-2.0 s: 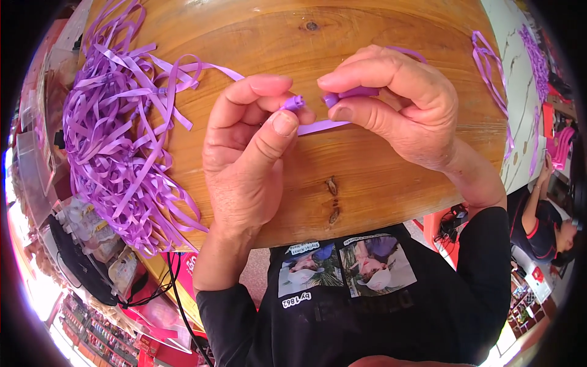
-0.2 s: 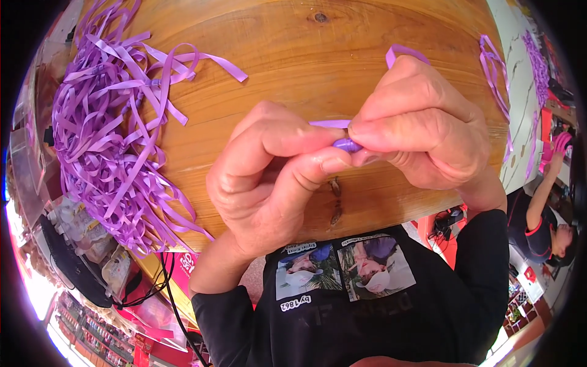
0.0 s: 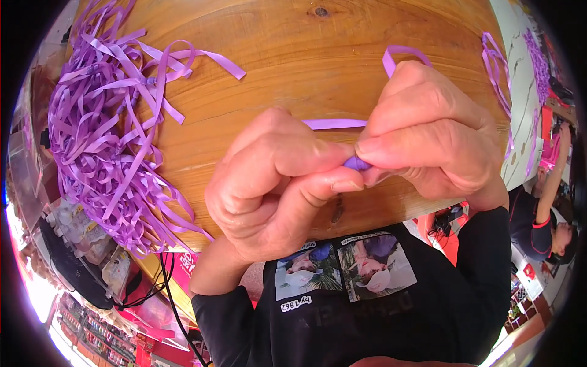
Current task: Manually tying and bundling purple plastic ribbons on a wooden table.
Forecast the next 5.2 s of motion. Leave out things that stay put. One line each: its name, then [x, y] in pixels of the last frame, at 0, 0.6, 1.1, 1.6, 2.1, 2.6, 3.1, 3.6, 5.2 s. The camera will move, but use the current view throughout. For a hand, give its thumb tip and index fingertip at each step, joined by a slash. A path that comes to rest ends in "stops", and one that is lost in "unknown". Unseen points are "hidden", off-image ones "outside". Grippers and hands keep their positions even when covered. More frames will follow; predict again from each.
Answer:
purple ribbon lanyard with plastic clasp: [357, 162] [349, 162] [343, 131] [342, 134] [343, 134] [343, 140] [337, 131] [339, 139] [346, 128]
left hand: [362, 189]/[334, 166] [346, 186]/[333, 152] [339, 139]/[332, 119] [342, 146]/[328, 121] [338, 140]/[331, 128] [336, 153]/[332, 136] [338, 138]/[330, 125] [358, 152]/[341, 118] [334, 152]/[334, 127]
right hand: [366, 176]/[369, 152] [355, 177]/[371, 159] [357, 146]/[352, 112] [363, 136]/[354, 112] [356, 134]/[348, 109] [359, 135]/[342, 115] [361, 132]/[342, 108] [362, 138]/[345, 109] [359, 149]/[354, 139]

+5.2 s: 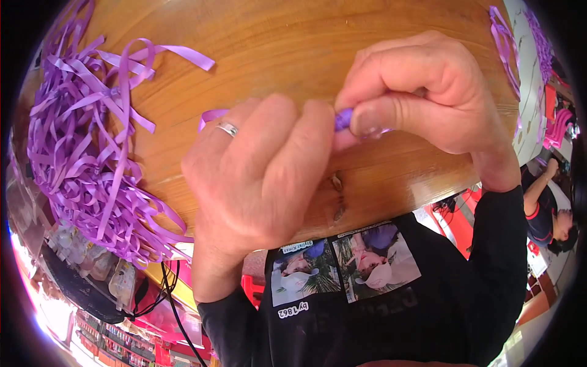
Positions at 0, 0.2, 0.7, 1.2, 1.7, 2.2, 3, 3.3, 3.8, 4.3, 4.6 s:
purple ribbon lanyard with plastic clasp: [343, 119] [329, 110] [326, 100] [336, 104] [331, 103] [336, 109] [350, 116] [351, 126] [359, 151] [353, 159] [353, 153]
left hand: [329, 148]/[328, 119] [323, 122]/[302, 98] [311, 114]/[307, 91] [324, 126]/[333, 93] [318, 121]/[324, 91] [322, 126]/[330, 110] [337, 137]/[329, 116] [351, 145]/[337, 114] [364, 181]/[346, 135] [365, 197]/[344, 143] [368, 186]/[342, 145]
right hand: [360, 146]/[353, 133] [352, 115]/[337, 104] [355, 112]/[333, 84] [358, 114]/[331, 75] [361, 113]/[346, 87] [364, 112]/[346, 94] [371, 124]/[353, 87] [376, 137]/[357, 101] [373, 155]/[359, 127] [378, 161]/[360, 141] [377, 157]/[362, 138]

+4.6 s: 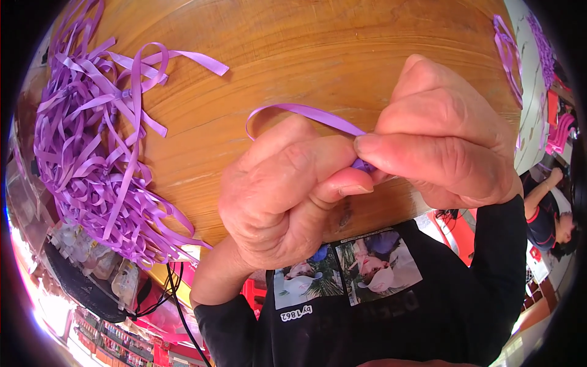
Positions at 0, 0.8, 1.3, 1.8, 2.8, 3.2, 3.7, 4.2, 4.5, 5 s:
purple ribbon lanyard with plastic clasp: [363, 165] [346, 144] [348, 140] [342, 146] [375, 189] [365, 189] [327, 143] [451, 105] [486, 131] [529, 45]
left hand: [377, 196]/[353, 156] [337, 172]/[335, 142] [344, 159]/[338, 135] [359, 160]/[343, 130] [360, 199]/[356, 179] [363, 190]/[354, 174] [350, 167]/[320, 124] [249, 145]/[213, 84] [291, 116]/[286, 94] [282, 109]/[290, 97]
right hand: [385, 168]/[373, 153] [361, 162]/[338, 121] [366, 151]/[357, 96] [377, 149]/[368, 126] [388, 198]/[388, 176] [384, 215]/[381, 193] [371, 179]/[342, 95] [464, 127]/[465, 94] unknown

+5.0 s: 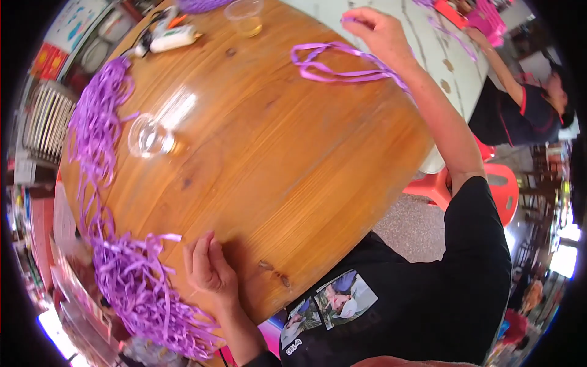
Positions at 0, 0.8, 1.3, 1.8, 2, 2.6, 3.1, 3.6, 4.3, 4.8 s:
purple ribbon lanyard with plastic clasp: hidden hidden [136, 257] [196, 240] [214, 231] [194, 209] [187, 241] [230, 208] [231, 213] [239, 202]
left hand: [211, 241]/[210, 234] [268, 244]/[250, 259] [174, 261]/[135, 279] [215, 253]/[199, 253] [231, 250]/[217, 245] [151, 256]/[147, 250] [247, 212]/[205, 189] [226, 220]/[219, 217] [242, 215]/[225, 195] [231, 209]/[227, 207]
right hand: [358, 21]/[355, 14] [151, 234]/[140, 237] [127, 233]/[118, 236] [175, 233]/[196, 224] [205, 213]/[213, 208] [251, 162]/[243, 158] [244, 202]/[209, 197] [257, 184]/[245, 184] [255, 198]/[247, 198] [270, 181]/[249, 184]

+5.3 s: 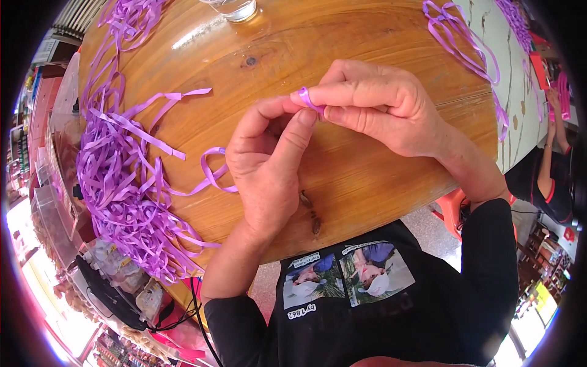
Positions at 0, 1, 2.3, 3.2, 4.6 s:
purple ribbon lanyard with plastic clasp: [307, 99] [317, 113] [318, 112] [314, 110] [332, 114]
left hand: [309, 114]/[302, 98] [317, 122]/[317, 115] [320, 123]/[316, 115] [301, 120]/[308, 105] [324, 129]/[320, 113]
right hand: [333, 120]/[306, 106] [336, 126]/[314, 108] [340, 113]/[338, 109] [339, 114]/[329, 100] [354, 109]/[352, 103]

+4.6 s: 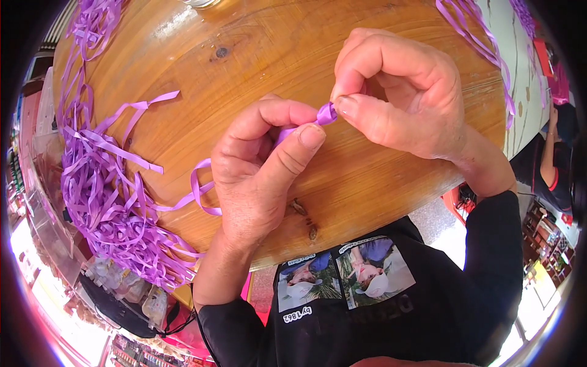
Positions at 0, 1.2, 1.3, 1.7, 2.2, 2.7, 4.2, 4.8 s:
purple ribbon lanyard with plastic clasp: [325, 115] [280, 141] [280, 142] [316, 119] [301, 118] [311, 119] [273, 114] [282, 55]
left hand: [315, 135]/[309, 115] [313, 129]/[309, 113] [314, 129]/[310, 115] [297, 132]/[293, 128] [279, 129]/[276, 124] [290, 131]/[286, 126] [60, 246]/[62, 236] [318, 160]/[302, 128]
right hand: [352, 107]/[350, 100] [341, 138]/[315, 102] [343, 139]/[316, 104] [348, 122]/[341, 96] [350, 119]/[324, 57] [340, 122]/[343, 104] [407, 63]/[364, 66] outside

